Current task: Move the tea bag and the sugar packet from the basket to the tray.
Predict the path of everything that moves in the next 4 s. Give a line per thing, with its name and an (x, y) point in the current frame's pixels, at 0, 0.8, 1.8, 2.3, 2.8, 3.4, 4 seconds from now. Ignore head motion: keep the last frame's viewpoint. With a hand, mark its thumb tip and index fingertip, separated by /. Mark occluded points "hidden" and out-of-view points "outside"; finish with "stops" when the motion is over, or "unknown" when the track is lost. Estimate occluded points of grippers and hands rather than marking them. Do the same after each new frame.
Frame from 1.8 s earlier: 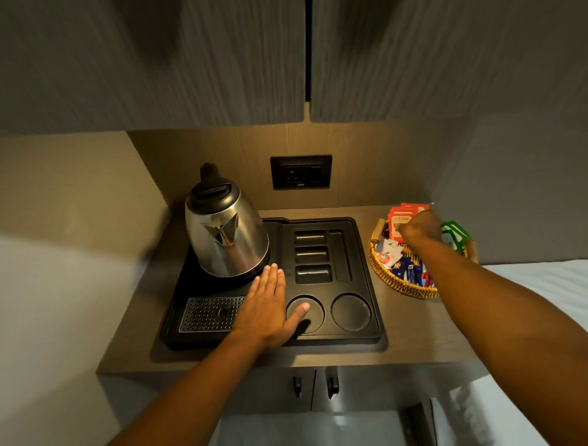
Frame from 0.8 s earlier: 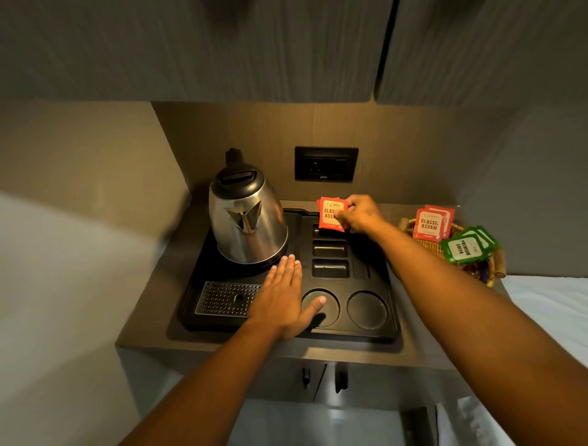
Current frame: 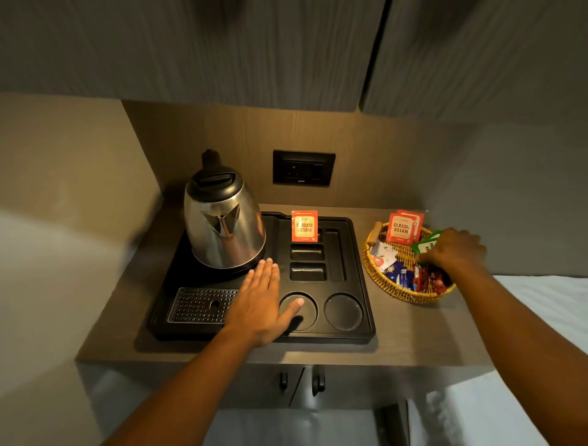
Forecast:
green Premium Green tea bag: (427, 245) (427, 244) (303, 243) stops
white sugar packet: (382, 256) (382, 256) (382, 256) (382, 256) (393, 249) (308, 268) (308, 268)
blue sachets: (396, 272) (396, 272) (396, 272) (396, 272) (396, 272) (396, 272) (393, 261)
right hand: (417, 260)/(446, 246) (428, 245)/(439, 239) (308, 244)/(306, 229) (386, 239)/(388, 232) (400, 247)/(402, 250) (344, 253)/(351, 246) (387, 270)/(402, 264)

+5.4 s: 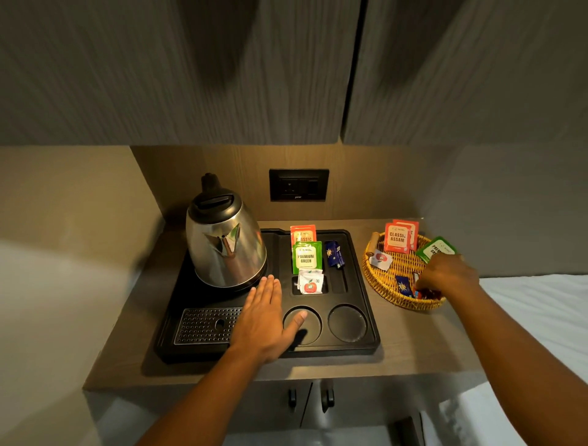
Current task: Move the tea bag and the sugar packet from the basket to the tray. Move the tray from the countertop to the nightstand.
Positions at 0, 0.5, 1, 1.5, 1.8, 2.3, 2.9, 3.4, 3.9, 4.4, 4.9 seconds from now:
red Classic Assam tea bag: (303, 235) (303, 235) (303, 235) (303, 235) (303, 235) (303, 235) (303, 214) (555, 263) hidden hidden hidden
green Premium Green tea bag: (307, 257) (307, 257) (307, 257) (307, 257) (307, 257) (307, 257) (306, 238) (553, 301) hidden hidden hidden
white sugar packet: (311, 282) (311, 282) (311, 282) (311, 282) (311, 282) (311, 282) (309, 267) (549, 345) hidden hidden hidden
blue sachets: (334, 255) (334, 255) (334, 255) (334, 255) (334, 255) (334, 255) (338, 238) outside hidden hidden hidden
red coffee sachets: (426, 290) (398, 247) (335, 265) (336, 275) (336, 275) (336, 275) (339, 261) outside hidden hidden hidden
black tray: (270, 292) (270, 292) (270, 292) (273, 295) (274, 295) (275, 294) (269, 279) (498, 362) hidden hidden hidden
steel electric kettle: (225, 239) (225, 239) (225, 239) (225, 239) (225, 239) (225, 239) (216, 208) (430, 223) hidden hidden hidden
left hand: (303, 311)/(277, 276) (304, 310)/(278, 276) (304, 311)/(278, 277) (253, 300)/(247, 298) (180, 279)/(168, 288) (179, 277)/(175, 294) (157, 255)/(158, 263) (340, 262)/(329, 270) outside unknown
right hand: (414, 289)/(434, 275) (383, 252)/(390, 263) (329, 270)/(340, 269) (356, 280)/(360, 287) (356, 284)/(356, 287) (356, 281)/(357, 286) (365, 264)/(365, 268) outside unknown

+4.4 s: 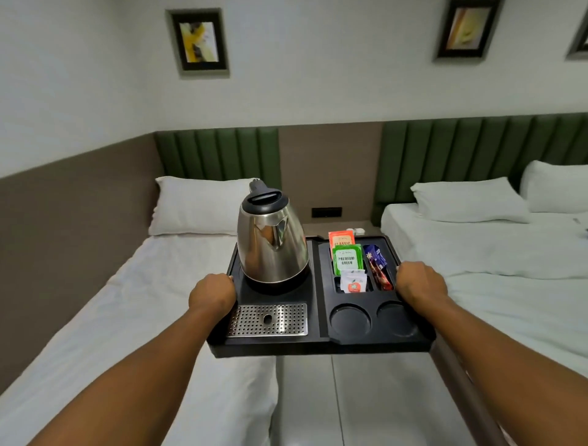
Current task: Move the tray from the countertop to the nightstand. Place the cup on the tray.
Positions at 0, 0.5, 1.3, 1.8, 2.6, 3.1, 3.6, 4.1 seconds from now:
red Classic Assam tea bag: (342, 239) (344, 187) (326, 186) (324, 219) stops
green Premium Green tea bag: (347, 259) (347, 200) (328, 192) (326, 223) stops
white sugar packet: (354, 282) (351, 215) (330, 202) (328, 233) stops
blue sachets: (375, 257) (366, 201) (339, 194) (335, 226) stops
red coffee sachets: (379, 275) (369, 212) (340, 200) (336, 231) stops
black tray: (319, 294) (326, 212) (317, 197) (316, 229) stops
steel electric kettle: (271, 237) (299, 182) (301, 185) (303, 219) stops
white cup: (350, 231) (350, 231) (350, 231) (350, 231) (350, 231) (352, 231) (325, 236) (325, 236)
white cup: (359, 232) (359, 232) (359, 232) (359, 232) (359, 232) (359, 233) (335, 234) (335, 236)
left hand: (227, 279)/(225, 289) (272, 201)/(271, 210) (288, 194)/(287, 200) (291, 228)/(289, 232) (298, 228)/(294, 233) (353, 233)/(350, 229) (328, 239)/(324, 232) (329, 239)/(324, 233)
right hand: (402, 275)/(402, 278) (378, 202)/(380, 208) (345, 193)/(346, 198) (340, 228)/(342, 230) (345, 226)/(346, 227) (356, 237)/(361, 232) (332, 237)/(337, 230) (332, 240)/(338, 233)

